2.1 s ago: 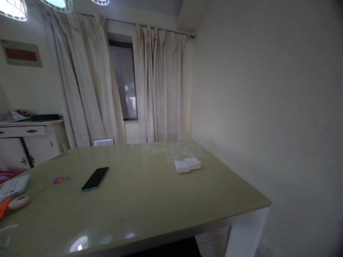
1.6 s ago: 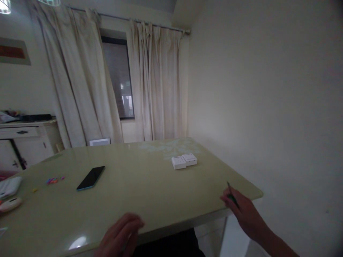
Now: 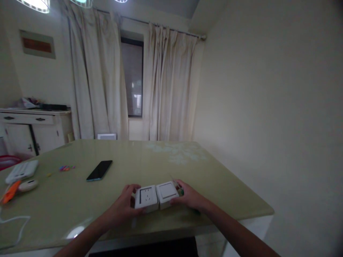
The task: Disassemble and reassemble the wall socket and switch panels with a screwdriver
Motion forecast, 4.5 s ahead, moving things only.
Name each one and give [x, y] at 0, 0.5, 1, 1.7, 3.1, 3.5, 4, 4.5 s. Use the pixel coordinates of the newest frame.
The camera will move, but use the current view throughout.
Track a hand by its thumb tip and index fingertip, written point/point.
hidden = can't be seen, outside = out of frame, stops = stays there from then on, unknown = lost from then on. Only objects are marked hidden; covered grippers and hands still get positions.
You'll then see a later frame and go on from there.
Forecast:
white wall socket box: [147, 198] [147, 199] [147, 199] [147, 199] [144, 207] stops
white square cover frame: [146, 196] [128, 177] [136, 183] stops
white square cover frame: [167, 191] [167, 191] [168, 194] [164, 174] [158, 179] stops
green-handled screwdriver: [182, 191] [181, 187] [182, 187] [178, 177] [161, 190] stops
left hand: [143, 211]/[142, 192] [131, 185]/[124, 175] [134, 191]/[132, 178] [131, 185]/[133, 174] [142, 219]/[145, 192] stops
right hand: [170, 205]/[170, 182] [172, 207]/[169, 178] [174, 209]/[170, 183] [165, 173]/[166, 169] [168, 182]/[168, 185] [165, 181]/[167, 185] stops

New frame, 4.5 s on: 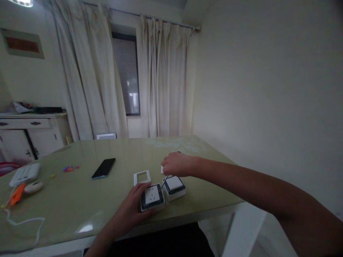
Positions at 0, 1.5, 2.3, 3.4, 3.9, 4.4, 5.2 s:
right hand: [169, 170]/[171, 174] [173, 172]/[173, 175] [173, 171]/[173, 174] [175, 173]/[175, 176] [176, 176]/[175, 177] [175, 175]/[175, 176] [174, 173]/[174, 176]

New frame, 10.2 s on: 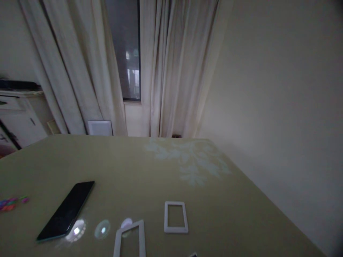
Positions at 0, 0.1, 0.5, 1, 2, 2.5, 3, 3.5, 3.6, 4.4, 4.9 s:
white wall switch box: [193, 255] [193, 255] [193, 255] outside outside stops
black smartphone: [68, 210] [68, 210] [68, 210] [68, 210] [68, 210] [47, 232] outside stops

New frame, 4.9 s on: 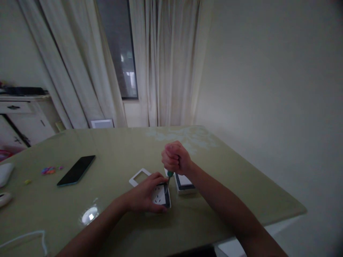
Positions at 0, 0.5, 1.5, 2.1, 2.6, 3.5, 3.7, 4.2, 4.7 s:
green-handled screwdriver: [170, 173] [170, 173] [167, 172] [164, 175] [165, 171] stops
right hand: [167, 147]/[177, 159] [166, 145]/[176, 157] [157, 163]/[163, 164] [157, 172]/[159, 172] [159, 165]/[157, 161] [158, 165]/[162, 161] [157, 171]/[155, 168] [158, 168]/[163, 164] [160, 167]/[154, 163]

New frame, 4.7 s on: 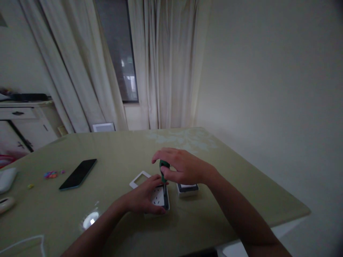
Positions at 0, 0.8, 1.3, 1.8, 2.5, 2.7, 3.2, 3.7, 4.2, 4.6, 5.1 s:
green-handled screwdriver: [164, 173] [161, 171] [163, 168] [164, 168] [166, 167] [168, 168] [164, 166] [164, 165] [171, 159] [172, 159] [154, 166]
left hand: [163, 216]/[169, 184] [163, 218]/[169, 183] [168, 188]/[167, 189] [168, 190]/[169, 187] [171, 193]/[170, 185] [170, 189]/[167, 189] [170, 189]/[169, 185] [169, 184]/[168, 184] [167, 193]/[167, 194] [163, 192]/[163, 196] [149, 223]/[163, 184]
right hand: [159, 168]/[154, 165] [161, 168]/[148, 165] [157, 177]/[149, 165] [158, 178]/[153, 166] [158, 179]/[154, 164] [158, 179]/[154, 164] [156, 178]/[152, 163] [157, 176]/[152, 161] [162, 163]/[159, 147] [163, 161]/[160, 146] [144, 171]/[142, 155]

